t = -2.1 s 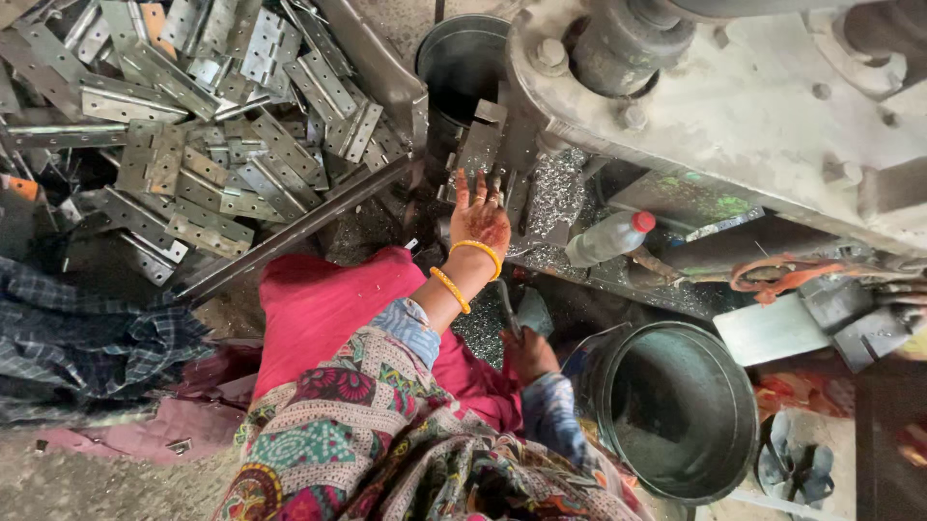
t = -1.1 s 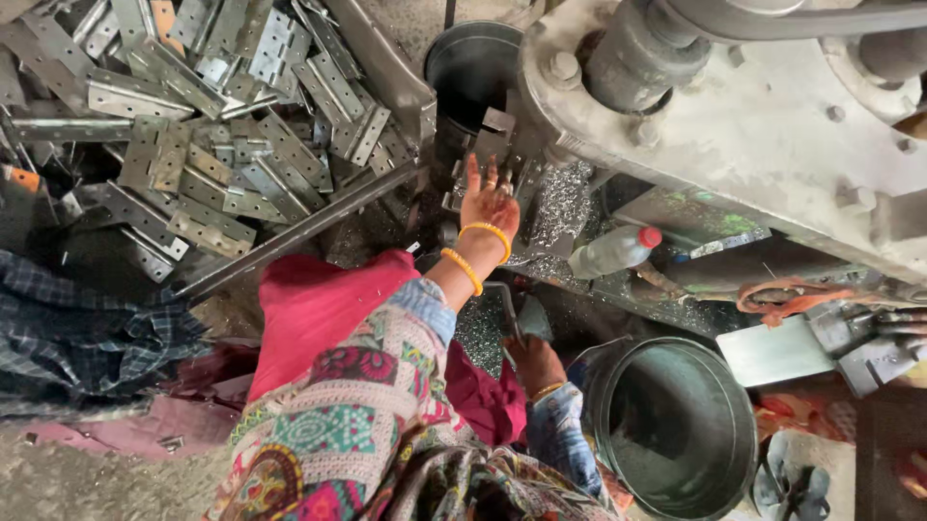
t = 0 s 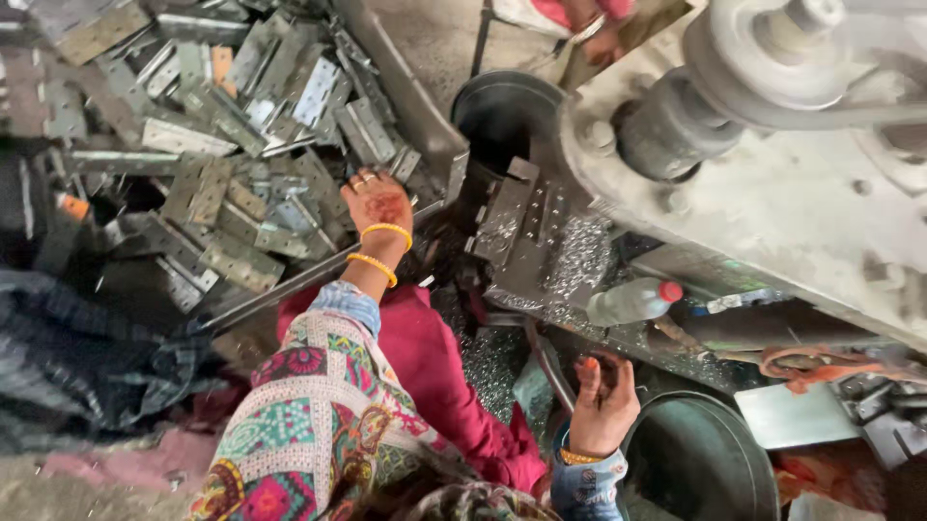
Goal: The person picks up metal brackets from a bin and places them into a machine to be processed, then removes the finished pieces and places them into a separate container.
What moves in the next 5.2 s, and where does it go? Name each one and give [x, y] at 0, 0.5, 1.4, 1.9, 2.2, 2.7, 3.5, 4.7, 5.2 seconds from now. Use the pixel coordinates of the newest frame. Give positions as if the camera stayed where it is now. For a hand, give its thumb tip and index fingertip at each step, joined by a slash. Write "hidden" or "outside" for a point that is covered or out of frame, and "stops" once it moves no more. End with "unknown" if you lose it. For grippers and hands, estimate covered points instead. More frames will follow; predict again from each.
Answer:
bent metal lever handle: [550, 365] [550, 365] [550, 365] [522, 341] [525, 359] [526, 336] [528, 339] [536, 367] [529, 339]
perforated steel hinge: hidden [399, 178] [506, 244] [518, 228] [520, 229] [522, 216] [527, 205] [545, 235] [514, 239]
left hand: [386, 185]/[380, 176] [428, 204]/[394, 171] [498, 259]/[506, 247] [501, 244]/[496, 223] [521, 254]/[522, 230] [516, 246]/[517, 229] [521, 229]/[526, 207] [552, 267]/[554, 254] [514, 260]/[518, 235]
right hand: [590, 359]/[594, 357] [583, 348]/[588, 349] [572, 336]/[583, 338] [521, 362]/[531, 363] [517, 389]/[526, 377] [525, 365]/[535, 371] [522, 368]/[530, 379] [558, 347]/[569, 349] [525, 360]/[540, 359]

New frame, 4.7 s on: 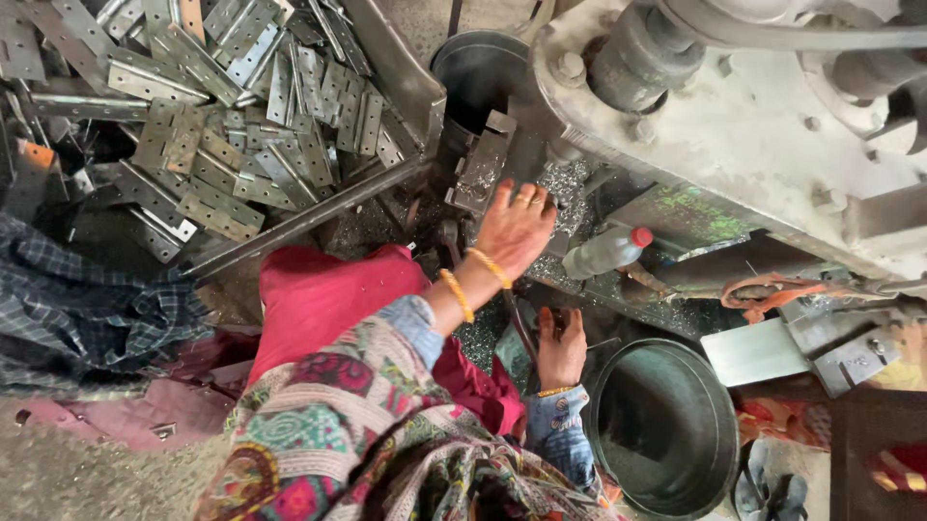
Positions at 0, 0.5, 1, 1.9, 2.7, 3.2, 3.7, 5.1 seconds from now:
bent metal lever handle: [523, 327] [516, 304] [507, 310] [500, 321] [524, 316] [519, 310] [508, 306] [523, 292]
perforated steel hinge: [530, 195] [500, 203] [508, 183] [513, 162] hidden hidden hidden hidden
perforated steel hinge: hidden hidden hidden hidden [299, 113] [509, 210] [500, 197] [508, 188]
left hand: [537, 227]/[539, 215] [499, 223]/[503, 199] [501, 206]/[505, 181] [511, 200]/[516, 179] [318, 156]/[311, 138] [513, 233]/[509, 198] [494, 205]/[494, 187] [509, 206]/[508, 179]
right hand: [544, 307]/[554, 309] [512, 324]/[526, 324] [502, 337]/[514, 346] [494, 341]/[506, 349] [549, 312]/[557, 311] [517, 321]/[536, 316] [507, 326]/[520, 334] [525, 306]/[545, 297]

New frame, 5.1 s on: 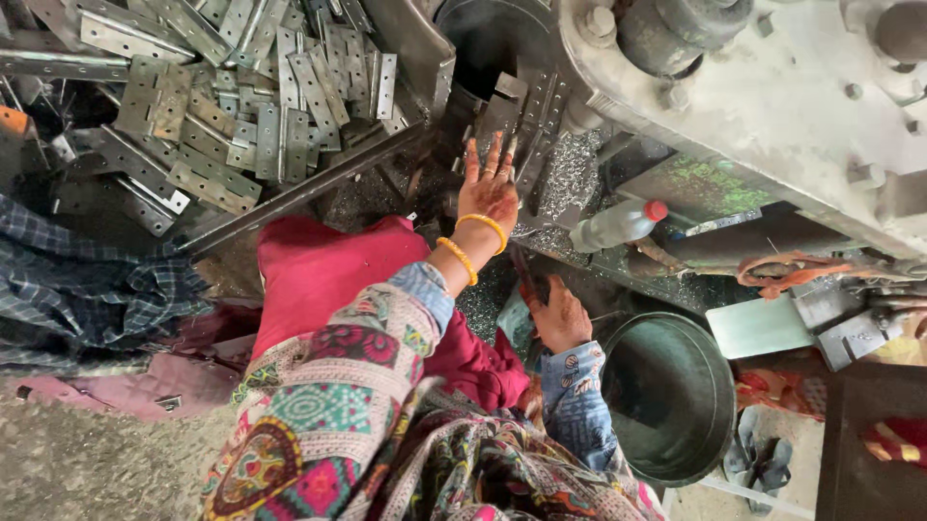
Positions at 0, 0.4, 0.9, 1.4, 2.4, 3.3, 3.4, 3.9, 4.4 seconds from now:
bent metal lever handle: [524, 276] [505, 292] [511, 293] [569, 301] [569, 301] [546, 252] [547, 254] [524, 297] [512, 307]
perforated steel hinge: [510, 168] [508, 153] [519, 136] [482, 192] [431, 319] [515, 198] [520, 188] [523, 169] [527, 154]
left hand: [511, 188]/[510, 158] [505, 184]/[503, 158] [483, 167]/[494, 129] [484, 219]/[487, 203] [418, 322]/[421, 305] [514, 226]/[508, 189] [512, 216]/[510, 186] [513, 194]/[518, 165] [516, 186]/[519, 162]
right hand: [526, 291]/[545, 281] [501, 318]/[510, 331] [506, 315]/[520, 318] [572, 382]/[592, 353] [523, 384]/[546, 366] [535, 282]/[559, 262] [536, 289]/[559, 278] [516, 331]/[529, 330] [507, 327]/[521, 332]

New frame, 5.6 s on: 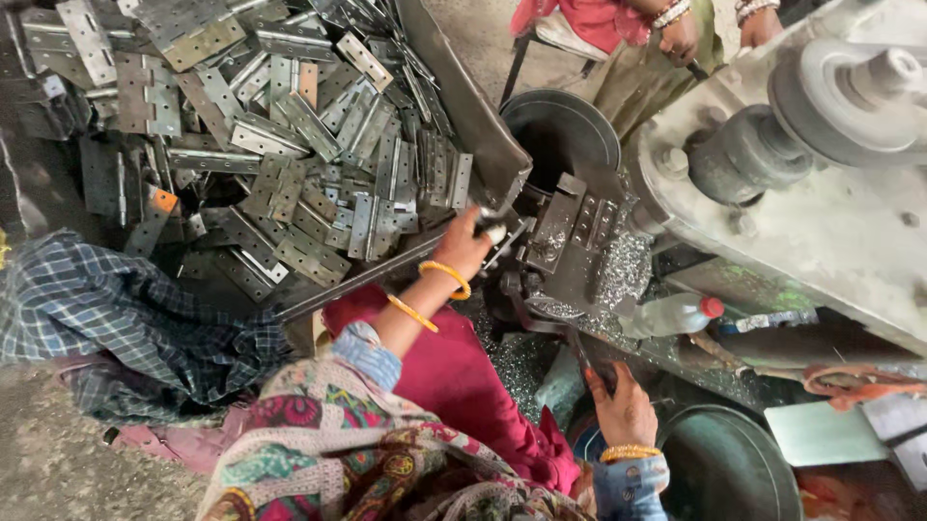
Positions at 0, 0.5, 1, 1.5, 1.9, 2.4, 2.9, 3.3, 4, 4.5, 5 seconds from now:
bent metal lever handle: [581, 355] [579, 350] [560, 368] [558, 370] [565, 371] [562, 365] [576, 364] [578, 366] [570, 367] [566, 365] [561, 369]
perforated steel hinge: [497, 239] [576, 266] [575, 257] [570, 246] [578, 240] [585, 220] [566, 287] [581, 258] [574, 254] [579, 239] [584, 227]
left hand: [494, 248]/[487, 226] [578, 308]/[585, 288] [564, 262]/[567, 238] [561, 274]/[562, 260] [565, 263]/[569, 242] [565, 237]/[570, 212] [548, 308]/[555, 279] [582, 280]/[579, 267] [561, 272]/[564, 249] [570, 271]/[571, 250] [571, 253]/[578, 225]
right hand: [590, 374]/[610, 362] [581, 370]/[604, 357] [553, 388]/[569, 390] [553, 393]/[569, 391] [557, 394]/[572, 397] [558, 397]/[572, 402] [576, 389]/[596, 382] [576, 386]/[595, 380] [561, 393]/[578, 391] [564, 395]/[580, 391] [553, 392]/[569, 386]

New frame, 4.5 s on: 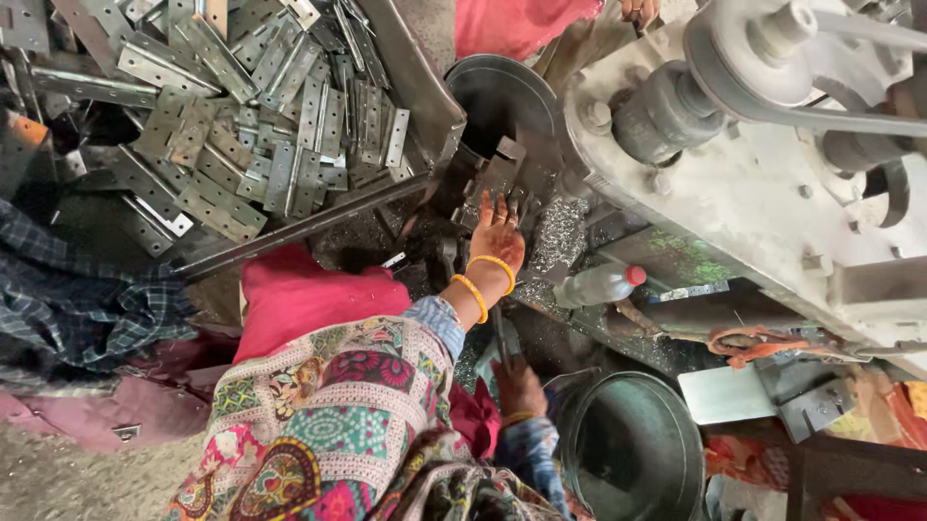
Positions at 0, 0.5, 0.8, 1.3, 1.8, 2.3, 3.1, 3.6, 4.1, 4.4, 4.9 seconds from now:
bent metal lever handle: [501, 340] [496, 344] [504, 346] [510, 348] [518, 343] [504, 332] [496, 337] [503, 335] [488, 342] [499, 336] [483, 349]
perforated steel hinge: [517, 214] [523, 203] [526, 195] hidden hidden hidden hidden hidden hidden hidden hidden
perforated steel hinge: hidden hidden hidden [382, 139] [426, 185] [503, 240] [507, 227] [509, 217] [510, 213] [516, 206] [519, 197]
left hand: [506, 245]/[509, 225] [509, 228]/[517, 201] [514, 229]/[518, 205] [397, 171]/[385, 145] [411, 187]/[403, 169] [502, 259]/[503, 231] [498, 241]/[500, 220] [501, 239]/[503, 220] [499, 236]/[504, 211] [507, 227]/[509, 206] [514, 217]/[519, 192]
right hand: [497, 369]/[513, 366] [487, 366]/[503, 361] [496, 372]/[512, 365] [506, 371]/[526, 366] [510, 366]/[527, 359] [498, 355]/[517, 351] [493, 356]/[506, 358] [494, 364]/[507, 364] [483, 359]/[497, 362] [489, 361]/[503, 365] [477, 368]/[490, 368]

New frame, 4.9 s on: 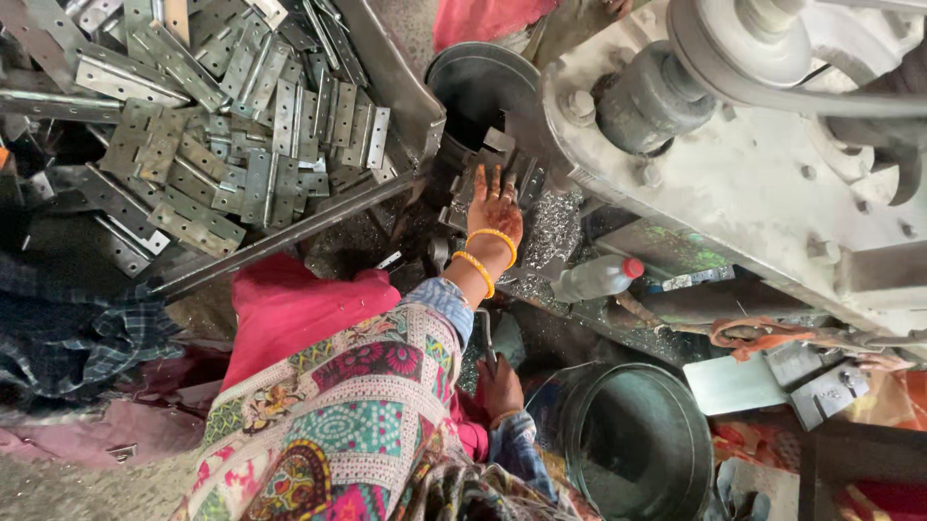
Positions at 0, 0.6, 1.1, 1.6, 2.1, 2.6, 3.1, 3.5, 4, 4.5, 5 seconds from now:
bent metal lever handle: [487, 342] [508, 323] [504, 330] [490, 341] [494, 331] [492, 335] [503, 343] [515, 353] [502, 325] [488, 341] [497, 337]
perforated steel hinge: [517, 187] [513, 234] [502, 242] [509, 211] [512, 202] [515, 196] [506, 187] hidden hidden hidden hidden
perforated steel hinge: hidden hidden hidden hidden hidden hidden hidden [308, 88] [497, 226] [505, 219] [513, 210]
left hand: [512, 207]/[517, 181] [522, 249]/[529, 236] [499, 254]/[506, 226] [501, 233]/[500, 214] [500, 227]/[505, 205] [489, 204]/[499, 178] [495, 205]/[497, 178] [337, 114]/[329, 96] [487, 235]/[491, 212] [502, 239]/[500, 217] [502, 230]/[507, 202]
right hand: [482, 361]/[495, 360] [499, 344]/[524, 335] [494, 348]/[518, 336] [482, 358]/[496, 362] [486, 352]/[500, 359] [484, 356]/[496, 362] [490, 374]/[498, 366] [509, 374]/[522, 373] [497, 351]/[517, 348] [481, 361]/[494, 364] [484, 358]/[494, 360]

